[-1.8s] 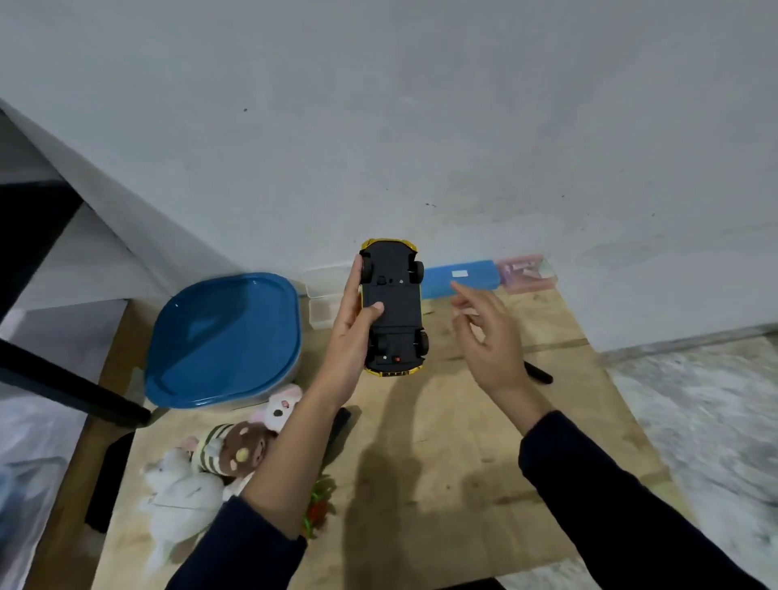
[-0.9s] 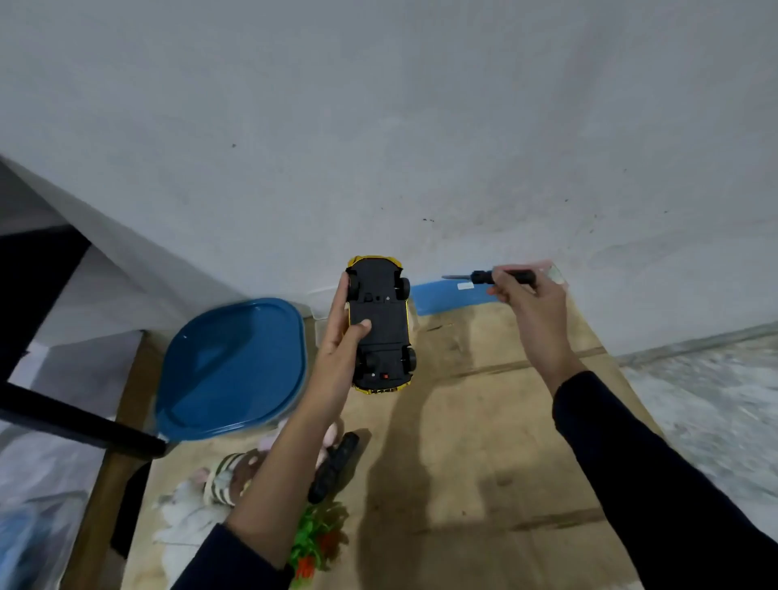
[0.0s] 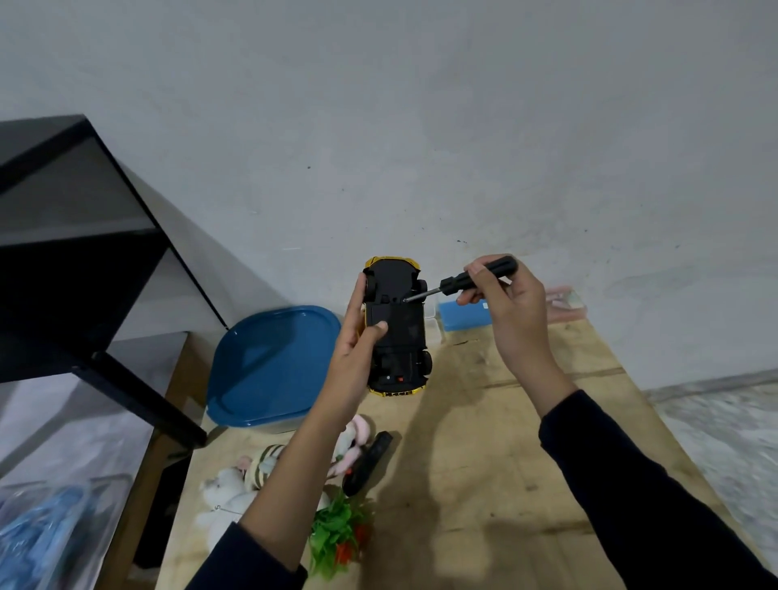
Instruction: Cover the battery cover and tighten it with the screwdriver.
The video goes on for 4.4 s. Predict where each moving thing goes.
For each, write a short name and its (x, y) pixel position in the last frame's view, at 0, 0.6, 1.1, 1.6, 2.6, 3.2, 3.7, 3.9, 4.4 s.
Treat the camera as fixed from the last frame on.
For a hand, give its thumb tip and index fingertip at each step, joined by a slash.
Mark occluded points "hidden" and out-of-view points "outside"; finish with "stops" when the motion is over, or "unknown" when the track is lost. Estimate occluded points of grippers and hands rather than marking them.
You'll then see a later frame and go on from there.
yellow toy car: (396, 326) (406, 310) (384, 291) (373, 284) (374, 282) (370, 292) (359, 288) (357, 289) (364, 292)
black-handled screwdriver: (463, 281) (482, 272) (458, 252) (425, 240) (430, 249) (417, 252) (403, 248) (391, 245) (400, 242)
left hand: (383, 322)/(368, 271) (394, 308)/(379, 252) (374, 292)/(358, 235) (363, 282)/(346, 225) (363, 282)/(348, 228) (362, 289)/(347, 236) (351, 286)/(335, 232) (350, 287)/(334, 233) (355, 289)/(341, 235)
right hand: (473, 264)/(472, 268) (499, 253)/(496, 263) (467, 237)/(482, 228) (436, 226)/(445, 230) (443, 227)/(458, 241) (425, 233)/(444, 237) (413, 225)/(434, 230) (402, 229)/(420, 228) (411, 221)/(429, 219)

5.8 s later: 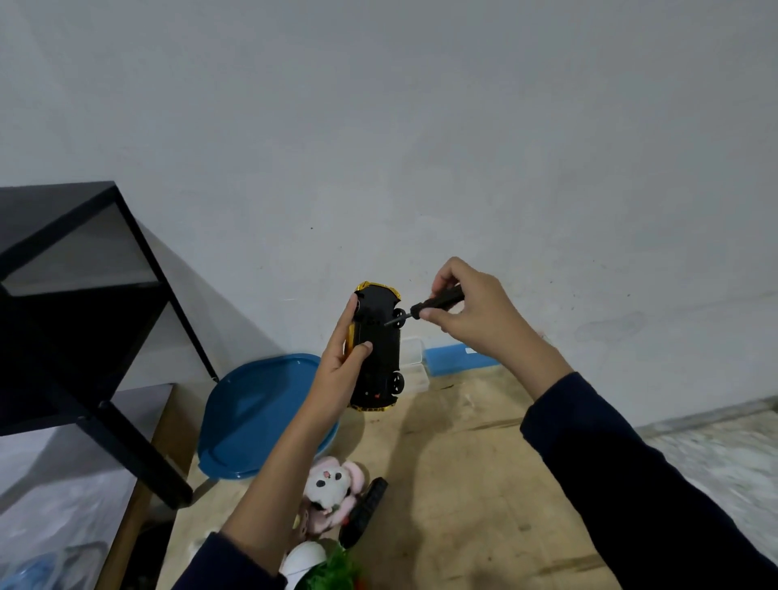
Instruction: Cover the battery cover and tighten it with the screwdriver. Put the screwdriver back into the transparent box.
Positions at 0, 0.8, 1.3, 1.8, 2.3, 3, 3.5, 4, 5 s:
yellow toy car: (376, 347) (381, 356) (389, 356) (416, 346) (456, 340) (503, 387) (538, 388) (554, 412) (533, 401)
black-handled screwdriver: (425, 308) (433, 322) (440, 321) (466, 316) (501, 312) (591, 360) (605, 361) (608, 363) (447, 367)
left hand: (367, 344)/(358, 296) (373, 353)/(363, 304) (379, 355)/(370, 307) (406, 346)/(397, 300) (443, 340)/(431, 298) (509, 396)/(488, 370) (545, 400)/(522, 364) (570, 416)/(538, 384) (391, 389)/(357, 372)
right hand: (417, 306)/(435, 291) (427, 309)/(448, 301) (434, 313)/(447, 304) (458, 303)/(466, 307) (496, 300)/(502, 320) (587, 367)/(581, 357) (603, 367)/(598, 360) (605, 371)/(601, 362) (453, 372)/(446, 365)

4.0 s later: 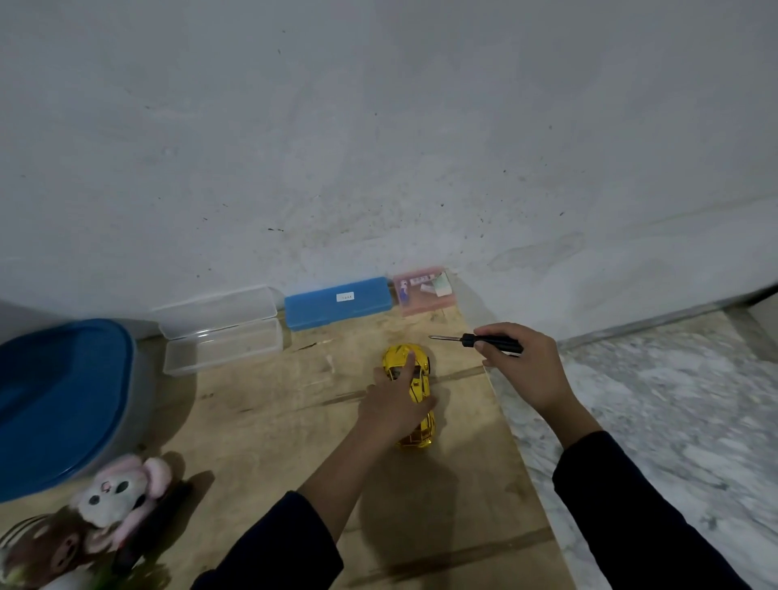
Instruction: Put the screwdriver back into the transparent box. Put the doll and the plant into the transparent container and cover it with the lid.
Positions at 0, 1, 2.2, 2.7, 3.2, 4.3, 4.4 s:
black-handled screwdriver: (477, 341) (272, 341) (222, 331) (222, 331) (222, 331) hidden hidden
left hand: (436, 393)/(411, 347) (213, 365)/(172, 342) (218, 347)/(180, 330) (211, 345)/(180, 336) (216, 338)/(187, 329) outside outside
right hand: (479, 344)/(475, 333) (290, 342)/(277, 335) (249, 312)/(249, 295) (251, 334)/(251, 331) (257, 331)/(255, 329) outside outside

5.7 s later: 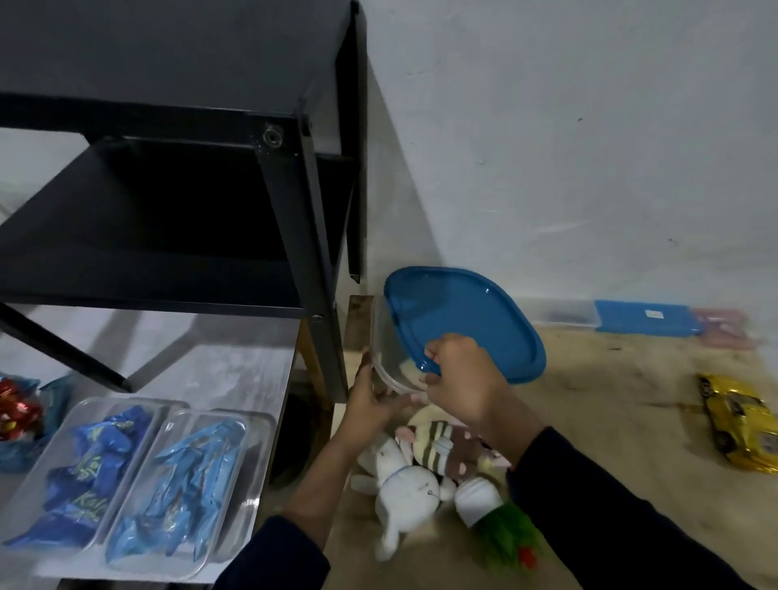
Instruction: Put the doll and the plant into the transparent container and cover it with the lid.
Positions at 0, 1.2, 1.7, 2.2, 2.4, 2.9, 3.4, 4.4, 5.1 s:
blue square container lid: (463, 324) (631, 406) stops
bunch of small plush dolls: (435, 455) (435, 455) (444, 451) (441, 449) (443, 450) (442, 451) (440, 456) (464, 351) (439, 366)
left hand: (416, 399)/(397, 357) (401, 389)/(376, 378) (424, 483)/(387, 446) (423, 490)/(384, 445) (430, 493)/(388, 445) (449, 507)/(386, 441) (441, 524)/(379, 456) (449, 371)/(410, 312) (420, 366)/(407, 327)
right hand: (425, 369)/(440, 371) (587, 452)/(587, 442) (455, 458)/(489, 400) (432, 455)/(462, 400) (432, 455)/(459, 402) (434, 458)/(449, 416) (438, 471)/(445, 426) (474, 376)/(482, 332) (449, 383)/(442, 340)

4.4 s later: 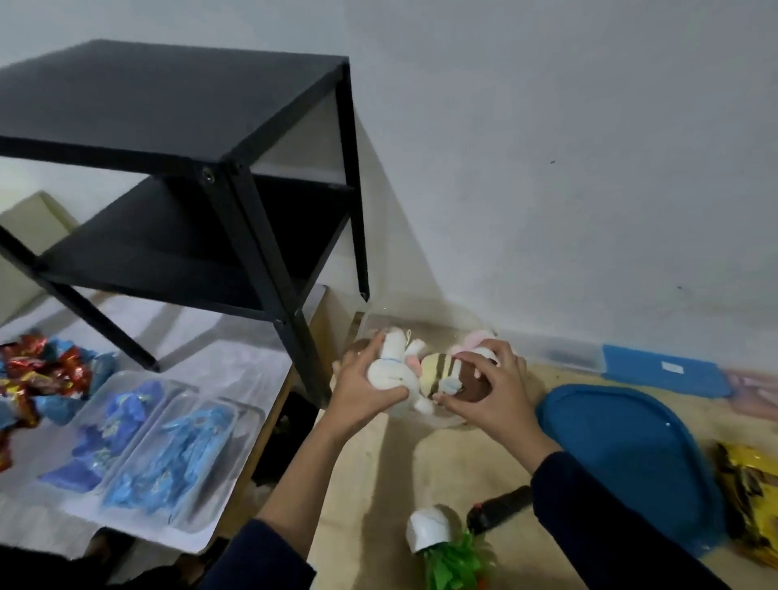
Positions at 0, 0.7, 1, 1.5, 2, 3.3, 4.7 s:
bunch of small plush dolls: (433, 373) (419, 387) stops
artificial plant in white pot: (446, 551) (446, 551) (446, 551) (446, 551) (446, 551) (443, 557) (408, 337)
black stapler: (500, 510) (500, 510) (500, 510) (500, 510) (500, 510) (517, 536) (471, 336)
left hand: (408, 390)/(386, 329) (399, 384)/(396, 346) (381, 385)/(392, 357) (385, 387)/(394, 356) (402, 387)/(406, 359) (442, 525)/(420, 515) (406, 327)/(392, 312)
right hand: (434, 398)/(451, 357) (419, 403)/(423, 362) (426, 397)/(440, 350) (432, 397)/(456, 347) (438, 398)/(444, 361) (516, 525)/(505, 519) (463, 333)/(463, 331)

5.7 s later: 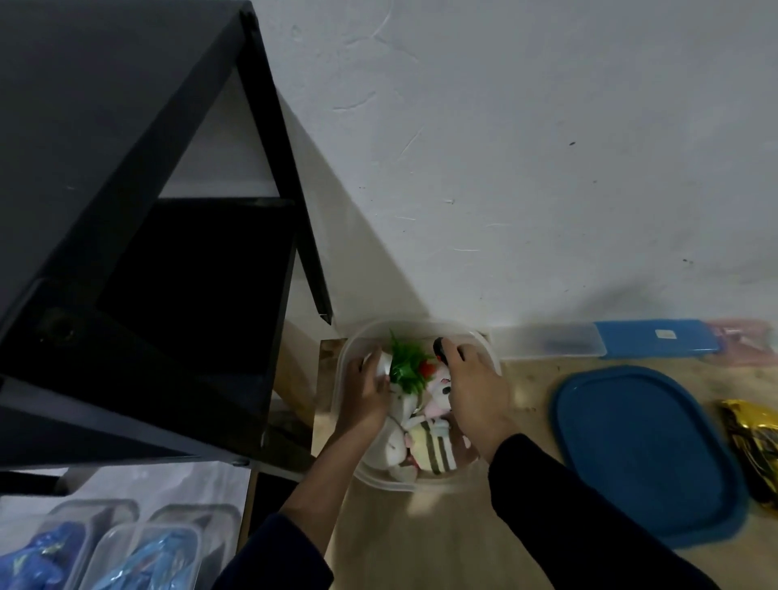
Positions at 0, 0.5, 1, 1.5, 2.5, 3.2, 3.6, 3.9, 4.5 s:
blue square container lid: (648, 454) (648, 454) (648, 454) (648, 454) (647, 458) (600, 454) (600, 461) (611, 436) (476, 391)
left hand: (384, 373)/(378, 345) (395, 380)/(384, 347) (403, 398)/(382, 354) (401, 411)/(387, 361) (613, 426)/(583, 385) (580, 455)/(553, 422) (571, 455)/(540, 419) (581, 429)/(551, 390) (419, 387)/(389, 351)
right hand: (462, 381)/(442, 340) (431, 378)/(443, 341) (427, 390)/(442, 342) (429, 407)/(446, 368) (666, 418)/(659, 376) (681, 443)/(681, 396) (687, 446)/(683, 401) (709, 423)/(699, 384) (557, 363)/(559, 325)

